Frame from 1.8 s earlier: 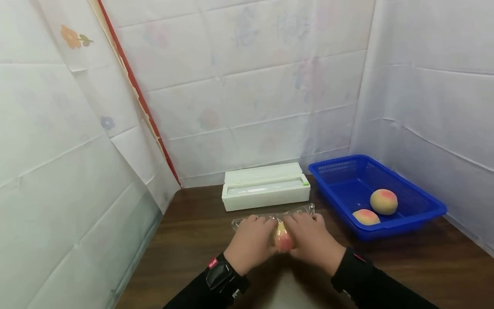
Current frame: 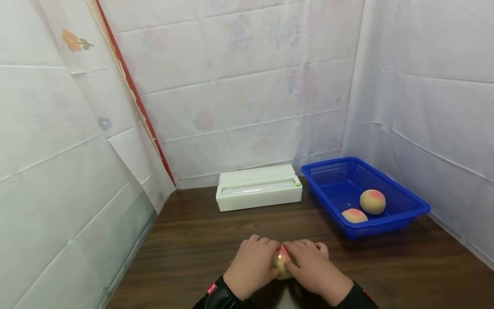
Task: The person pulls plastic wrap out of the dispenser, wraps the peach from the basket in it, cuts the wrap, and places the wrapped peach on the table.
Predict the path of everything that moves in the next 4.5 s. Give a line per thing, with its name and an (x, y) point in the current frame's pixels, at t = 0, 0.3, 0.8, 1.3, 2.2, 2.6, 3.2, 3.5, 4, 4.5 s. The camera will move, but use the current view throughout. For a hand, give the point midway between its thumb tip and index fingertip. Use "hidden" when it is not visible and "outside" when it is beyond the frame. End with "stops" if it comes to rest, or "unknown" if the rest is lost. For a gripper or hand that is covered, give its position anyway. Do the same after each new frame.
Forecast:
yellow-pink peach: (283, 262) (281, 256) (278, 251) (285, 253) (284, 252) (279, 245) (277, 247) (277, 250) (274, 253) (273, 248)
clear plastic wrap sheet: (283, 261) (281, 256) (277, 252) (244, 246) (284, 252) (283, 245) (287, 244) (281, 248) (274, 266) (274, 267)
left hand: (275, 264) (274, 255) (273, 243) (284, 249) (276, 257) (271, 247) (272, 249) (272, 252) (276, 251) (270, 243)
right hand: (275, 258) (274, 248) (275, 240) (274, 241) (291, 244) (296, 230) (283, 246) (277, 256) (268, 263) (273, 253)

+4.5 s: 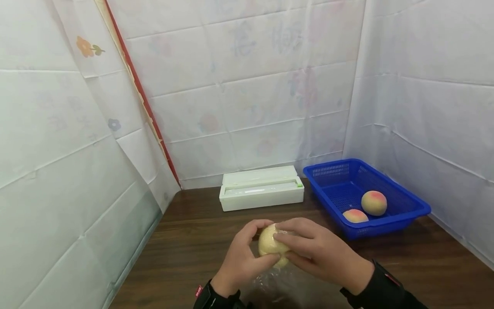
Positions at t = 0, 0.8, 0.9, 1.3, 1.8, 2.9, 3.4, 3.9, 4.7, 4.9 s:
yellow-pink peach: (273, 244) (265, 235) (264, 235) (272, 245) (276, 251) (276, 246) (276, 251) (274, 255) (267, 243) (265, 243)
clear plastic wrap sheet: (274, 263) (270, 256) (270, 256) (278, 256) (277, 253) (279, 243) (279, 246) (277, 251) (271, 235) (268, 235)
left hand: (271, 240) (259, 229) (259, 230) (267, 235) (275, 243) (270, 243) (269, 243) (274, 244) (260, 231) (259, 232)

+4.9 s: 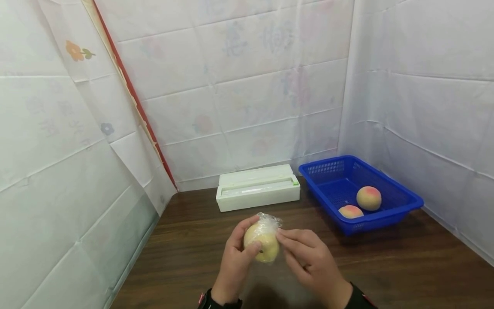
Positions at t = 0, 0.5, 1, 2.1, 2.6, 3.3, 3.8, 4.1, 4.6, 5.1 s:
yellow-pink peach: (262, 242) (273, 250) (274, 250) (279, 256) (272, 246) (275, 248) (285, 242) (280, 235) stops
clear plastic wrap sheet: (265, 234) (275, 250) (275, 250) (278, 254) (272, 245) (275, 248) (285, 242) (280, 235) stops
left hand: (255, 231) (268, 239) (265, 240) (265, 243) (263, 239) (273, 240) (272, 241) (266, 236) (260, 235) (257, 233)
right hand: (273, 245) (272, 245) (272, 250) (268, 258) (270, 254) (268, 251) (279, 242) (282, 235) (284, 235) (288, 235)

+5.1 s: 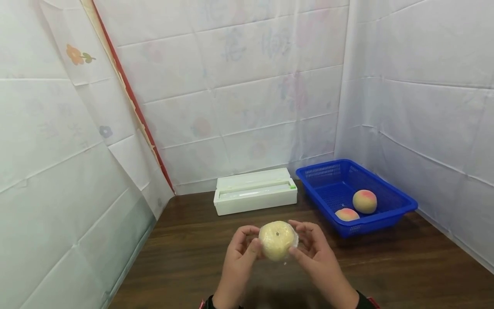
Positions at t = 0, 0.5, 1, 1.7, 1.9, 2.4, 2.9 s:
left hand: (255, 235) (263, 239) (268, 242) (263, 236) (264, 237) (264, 243) (266, 248)
right hand: (285, 237) (283, 239) (279, 237) (271, 233) (271, 235) (270, 238) (273, 243)

